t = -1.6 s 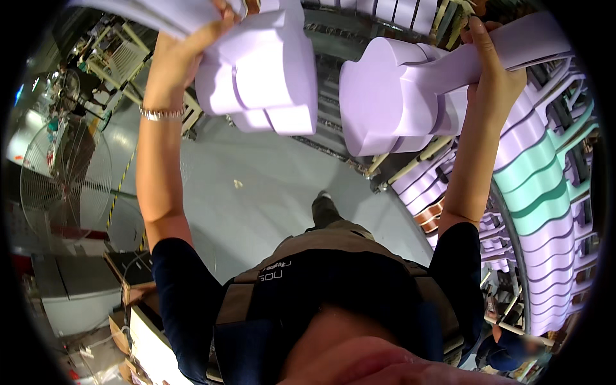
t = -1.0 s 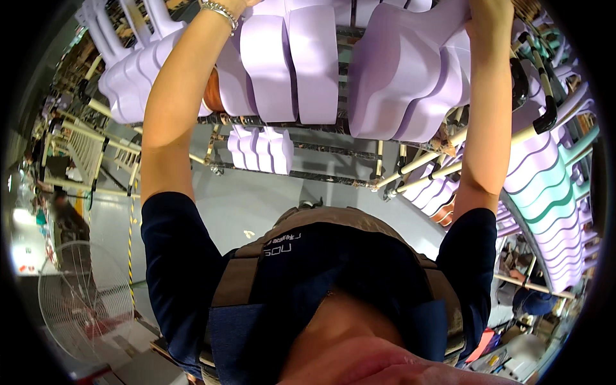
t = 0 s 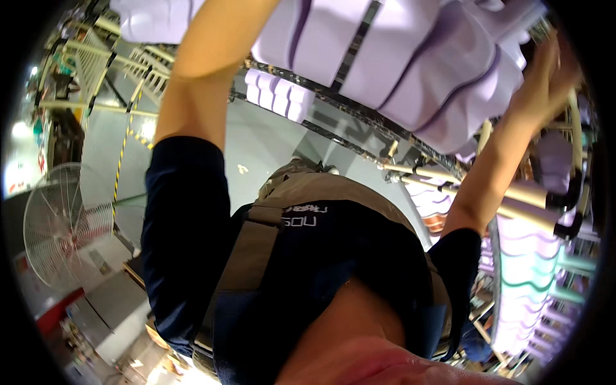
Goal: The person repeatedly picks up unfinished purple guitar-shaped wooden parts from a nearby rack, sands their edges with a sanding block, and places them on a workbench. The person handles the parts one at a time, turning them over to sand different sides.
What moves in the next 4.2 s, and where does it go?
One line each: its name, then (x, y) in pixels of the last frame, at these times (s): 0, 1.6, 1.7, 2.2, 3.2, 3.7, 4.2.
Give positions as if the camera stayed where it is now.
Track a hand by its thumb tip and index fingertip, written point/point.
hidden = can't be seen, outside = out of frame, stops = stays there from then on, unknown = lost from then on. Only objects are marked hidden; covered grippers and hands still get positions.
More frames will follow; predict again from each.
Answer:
pair of purple ukuleles: (262, 89) hidden hidden (261, 93) (382, 281) (408, 371) outside
purple ukulele: (283, 98) (282, 127) (277, 143) (288, 226) (317, 369) outside outside
purple ukulele: (299, 104) (274, 120) (276, 130) (290, 210) (334, 376) outside outside

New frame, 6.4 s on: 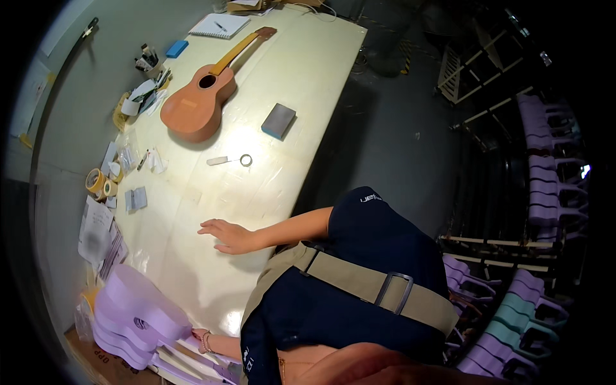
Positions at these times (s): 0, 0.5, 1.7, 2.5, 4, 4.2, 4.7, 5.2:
purple ukulele: (144, 310) (208, 313) (225, 330) (219, 335) (196, 318) (196, 319) (188, 319) (187, 275)
left hand: (166, 327)/(172, 313) outside/(218, 377) outside outside outside outside outside (159, 316)/(122, 317)
right hand: (218, 247)/(201, 233) (200, 231)/(205, 245) (206, 243)/(207, 257) (197, 251)/(200, 258) (224, 253)/(213, 244) (230, 261)/(217, 251) (235, 273)/(223, 264) (244, 264)/(231, 248)

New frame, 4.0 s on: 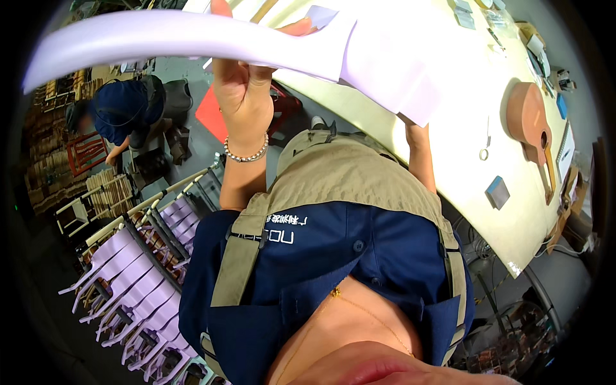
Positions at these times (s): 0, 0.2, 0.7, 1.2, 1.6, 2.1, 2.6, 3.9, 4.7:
purple ukulele: (356, 53) (357, 54) (363, 43) (434, 75) (429, 77) (326, 59) (313, 64) (298, 72) (311, 80)
left hand: (266, 52)/(213, 5) (264, 50)/outside (279, 14)/outside (489, 70)/(496, 4) (453, 44)/outside (246, 31)/(234, 20) (236, 47)/(209, 32) (204, 74)/(214, 64) (236, 84)/(247, 78)
right hand: (404, 100)/(410, 87) (395, 105)/(403, 90) (382, 108)/(391, 95) (392, 122)/(406, 109) (401, 130)/(413, 123) (398, 122)/(425, 99) (398, 112)/(424, 88) (385, 109)/(414, 74) (422, 98)/(411, 55)

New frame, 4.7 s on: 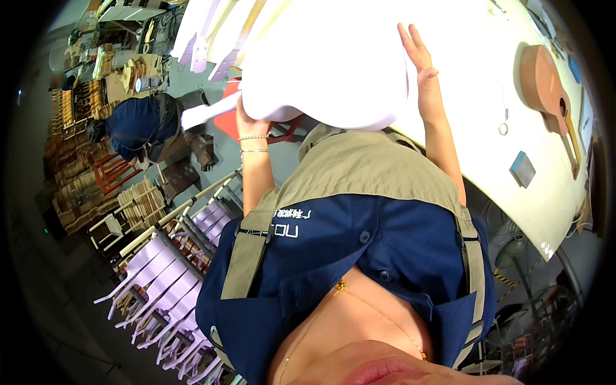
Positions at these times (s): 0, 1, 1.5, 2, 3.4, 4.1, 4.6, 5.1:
purple ukulele: (308, 75) (361, 41) (436, 45) (352, 30) (328, 51) (375, 63) (386, 58) (372, 51)
left hand: (241, 90)/(252, 82) (336, 14)/outside (453, 22)/outside outside (231, 33)/(245, 19) (296, 42)/(315, 24) (259, 32)/outside (265, 28)/(278, 1)
right hand: (417, 75)/(400, 32) (399, 90)/(437, 45) (431, 73)/(487, 43) (410, 82)/(443, 62) (468, 96)/(439, 68) (439, 108)/(445, 93) (431, 95)/(426, 82) (430, 88)/(414, 84)

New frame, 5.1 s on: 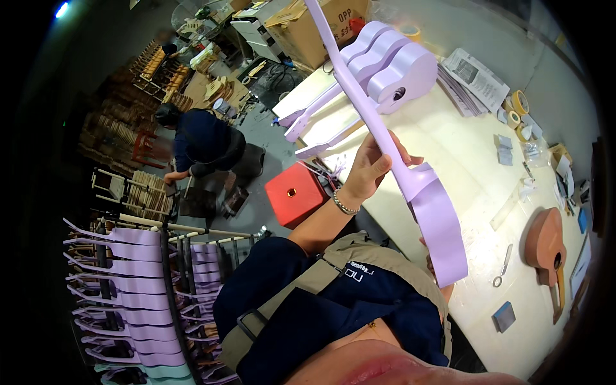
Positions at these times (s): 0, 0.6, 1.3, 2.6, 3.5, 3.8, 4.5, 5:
purple ukulele: (425, 197) (371, 158) (429, 194) (431, 192) (455, 177) (457, 182) (460, 200) (469, 196)
purple masking tape strip: hidden hidden hidden (458, 70) (397, 202) (393, 190) (263, 171) (208, 164)
left hand: (390, 159)/(398, 141) (393, 120)/(383, 106) (449, 143)/(441, 108) (455, 74)/(452, 59) (352, 228)/(346, 226) (328, 203)/(334, 207) unknown
right hand: (451, 238)/(440, 232) (469, 235)/(444, 227) (425, 194)/(452, 159) (420, 145)/(446, 127) (486, 98)/(495, 91) (493, 121)/(491, 119) (497, 197)/(475, 176) (511, 183)/(507, 142)

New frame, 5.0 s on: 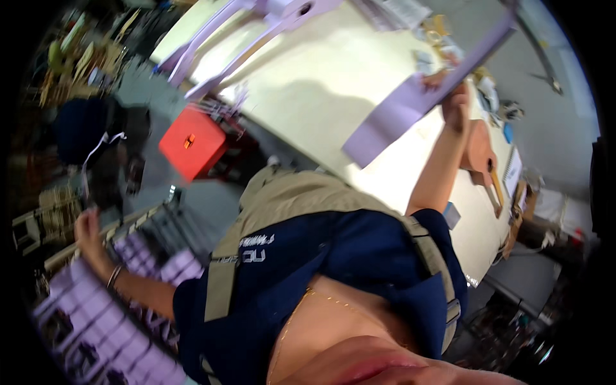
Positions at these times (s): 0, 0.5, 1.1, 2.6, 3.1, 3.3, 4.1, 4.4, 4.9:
purple ukulele: (404, 111) (404, 136) (377, 179) (384, 175) (383, 176) (383, 176) (382, 177) (380, 179) (375, 187)
purple masking tape strip: (91, 156) (247, 139) (216, 102) stops
metal scraper with ring end: (443, 170) (443, 170) (443, 170) (404, 127) (407, 136) (406, 136) (412, 152) (410, 155) (431, 184)
left hand: (99, 214)/(96, 215) (240, 96)/(239, 94) (338, 123)/(329, 114) (368, 121)/(381, 138) (366, 122)/(375, 126) (365, 121)/(373, 127) (363, 122)/(372, 128) (363, 123)/(370, 128) (376, 138)/(365, 128)
right hand: (456, 101)/(443, 59) (439, 95)/(451, 84) (366, 125)/(363, 121) (390, 129)/(388, 123) (394, 137)/(392, 131) (393, 138)/(392, 131) (396, 149)/(396, 144) (397, 148)/(396, 145) (440, 196)/(449, 180)

